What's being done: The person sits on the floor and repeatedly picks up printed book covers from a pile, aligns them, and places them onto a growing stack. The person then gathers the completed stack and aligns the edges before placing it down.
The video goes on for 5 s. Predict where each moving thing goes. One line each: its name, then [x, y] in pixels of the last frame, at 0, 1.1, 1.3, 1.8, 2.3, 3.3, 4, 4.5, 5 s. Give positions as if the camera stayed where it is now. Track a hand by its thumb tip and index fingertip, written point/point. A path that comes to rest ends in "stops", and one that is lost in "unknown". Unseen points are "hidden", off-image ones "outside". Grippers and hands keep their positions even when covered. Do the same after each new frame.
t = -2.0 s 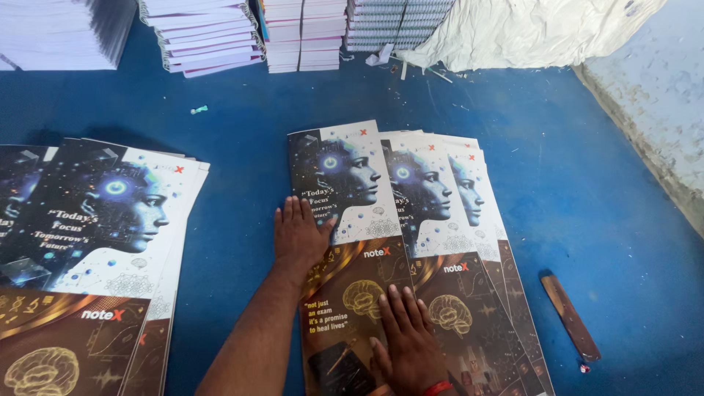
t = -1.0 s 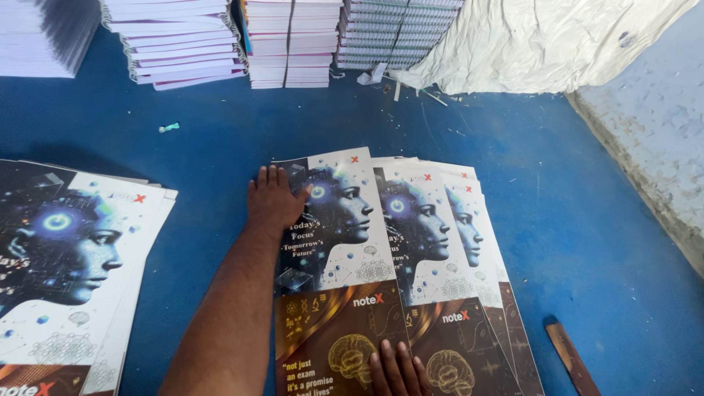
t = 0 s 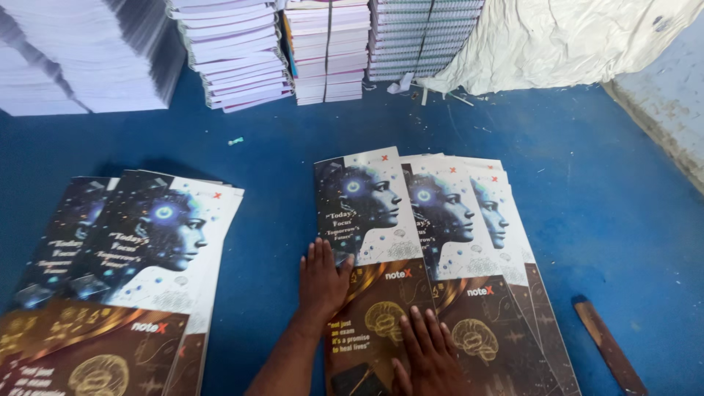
noteX printed cover booklet: [372, 276] [381, 277] [378, 278] [379, 280] [380, 279] [430, 269] [475, 275] [479, 279] [480, 281]
noteX printed cover booklet: [119, 317] [119, 317] [119, 317] [119, 317] [119, 317] [119, 305] [252, 284] [291, 288] [290, 283]
left hand: [351, 258]/[323, 240] [369, 352]/[335, 323] [372, 365]/[337, 334] [369, 380]/[337, 345] [361, 378]/[338, 339] [189, 369]/[107, 347] [291, 386]/[270, 327] [307, 377]/[248, 331] [280, 360]/[254, 369]
right hand: [395, 359]/[405, 316] [403, 355]/[411, 313] [402, 354]/[409, 312] [402, 378]/[407, 318] [423, 392]/[438, 339] [492, 353]/[509, 330] [495, 350]/[506, 343] [491, 368]/[503, 344] [496, 359]/[501, 342]

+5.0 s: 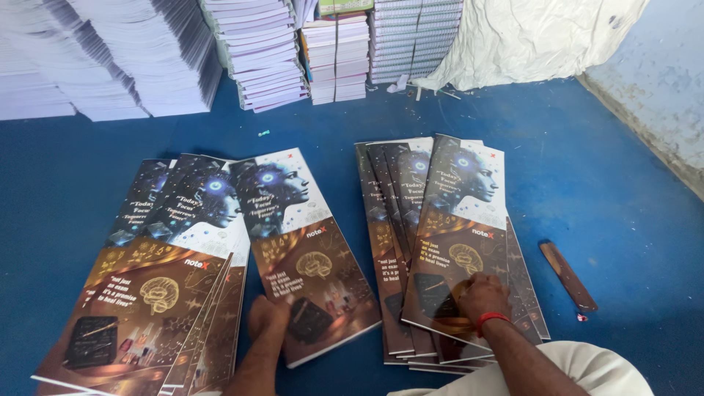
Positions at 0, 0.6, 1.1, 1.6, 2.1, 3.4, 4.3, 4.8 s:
noteX printed cover booklet: [300, 246] [290, 228] [341, 226] [357, 238] [365, 245] [382, 258] [378, 250] [377, 248]
left hand: [292, 296]/[272, 305] [271, 265]/[268, 268] [311, 272]/[309, 270] [323, 285]/[321, 278] [343, 308]/[331, 295] [351, 336]/[349, 335] [354, 349]/[342, 362] [344, 348]/[338, 322]
right hand: [466, 290]/[471, 280] [458, 287]/[461, 282] [443, 262]/[419, 278] [413, 310]/[411, 296] [414, 298]/[409, 290] [441, 325]/[447, 300] [417, 356]/[404, 306] [389, 331]/[400, 278]

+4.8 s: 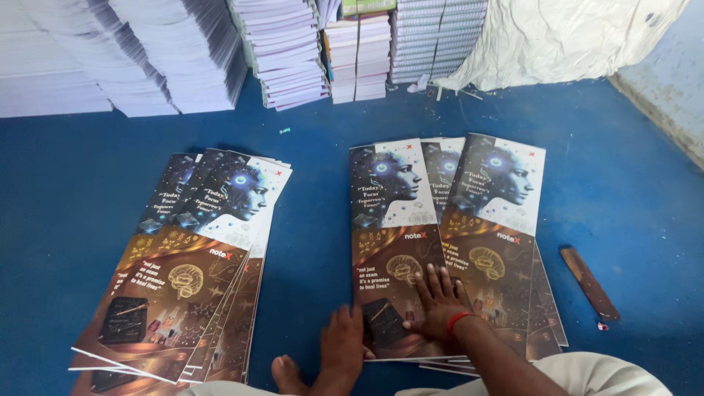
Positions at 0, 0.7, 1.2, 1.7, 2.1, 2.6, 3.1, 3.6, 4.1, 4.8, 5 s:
left hand: [361, 338]/[356, 313] [364, 362]/[361, 278] [366, 361]/[362, 276] [379, 287]/[357, 258] [379, 273]/[358, 246] [379, 257]/[355, 234] [377, 239]/[354, 222] [376, 220]/[353, 207] [374, 204]/[352, 191] [371, 183]/[350, 173] [369, 174]/[349, 165]
right hand: [405, 324]/[417, 273] [410, 352]/[416, 274] [407, 351]/[415, 273] [408, 349]/[414, 273] [409, 349]/[414, 272] [408, 349]/[413, 273] [404, 349]/[411, 275] [406, 350]/[409, 279] [409, 325]/[414, 290] [408, 314]/[409, 284] [411, 312]/[411, 289]

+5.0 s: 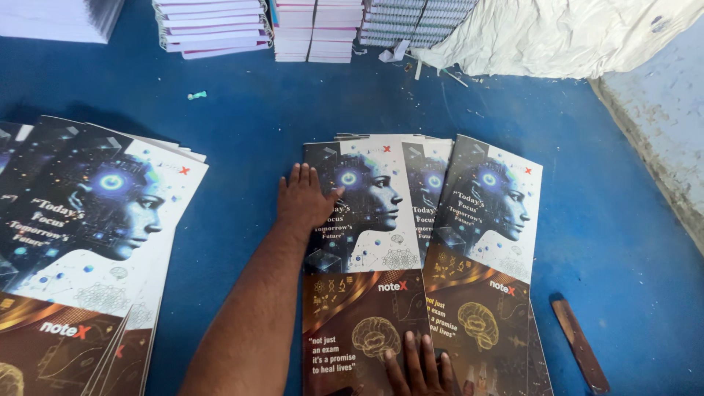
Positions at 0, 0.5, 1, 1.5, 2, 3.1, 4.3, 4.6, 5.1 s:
noteX printed cover booklet: [363, 286] [364, 287] [366, 287] [373, 289] [377, 293] [384, 306] [457, 272] [465, 280] [469, 284]
left hand: [342, 187]/[311, 166] [342, 165]/[311, 145] [347, 176]/[314, 155] [355, 209]/[320, 189] [362, 264]/[325, 235] [372, 394]/[337, 343] [394, 359]/[360, 349] [407, 356]/[367, 347] [372, 343]/[347, 341]
right hand: [389, 381]/[391, 351] [390, 371]/[395, 353] [392, 370]/[392, 350] [386, 395]/[392, 346] outside/[399, 352] outside/[405, 352] [502, 333]/[522, 322] [487, 346]/[499, 336] [479, 347]/[502, 316]

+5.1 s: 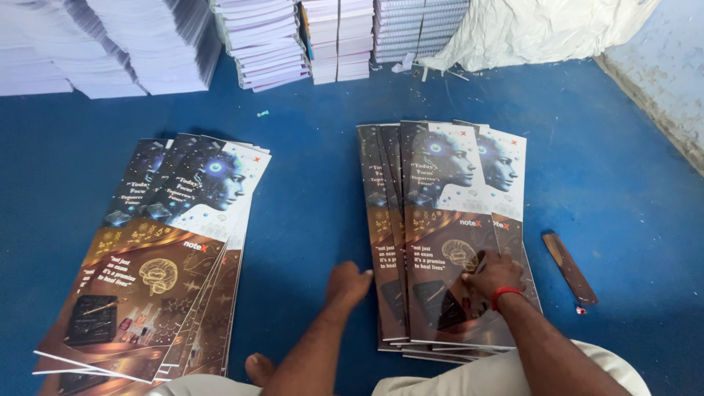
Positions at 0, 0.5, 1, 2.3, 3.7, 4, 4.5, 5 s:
noteX printed cover booklet: [161, 246] [154, 249] [180, 248] [298, 216] [318, 218] [320, 218] [291, 204] [348, 207]
left hand: [371, 273]/[355, 275] [244, 276]/[210, 264] [246, 274]/[212, 268] [313, 299]/[302, 263] [321, 292]/[276, 264] [295, 271]/[294, 276] [266, 262]/[265, 264] [314, 270]/[318, 277]
right hand: [464, 278]/[486, 255] [457, 270]/[470, 250] [454, 270]/[467, 251] [452, 273]/[466, 252] [443, 276]/[449, 254] [442, 276]/[448, 255] [441, 277]/[446, 253] [433, 253]/[433, 264]

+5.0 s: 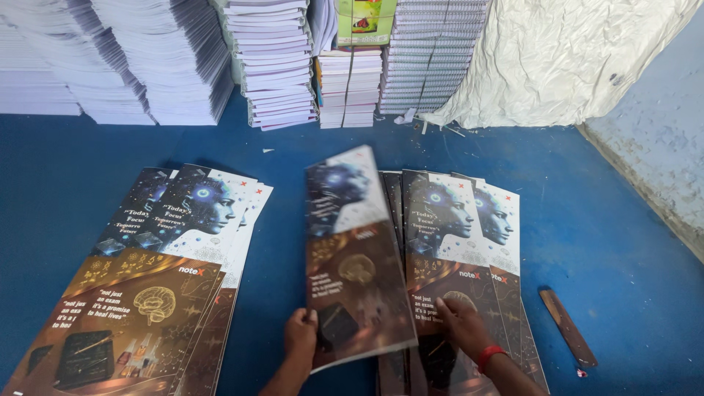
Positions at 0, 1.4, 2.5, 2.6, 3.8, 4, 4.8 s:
noteX printed cover booklet: [353, 250] [370, 261] stops
left hand: [315, 313]/[318, 320] [328, 363]/[328, 358] [331, 342]/[320, 352] [330, 342]/[318, 354] [328, 334]/[319, 358] [329, 335]/[318, 359] [335, 347]/[313, 347]
right hand: [438, 302]/[436, 313] [417, 345]/[423, 327] [418, 350]/[424, 337] [417, 350]/[423, 336] [416, 355]/[422, 343] stops

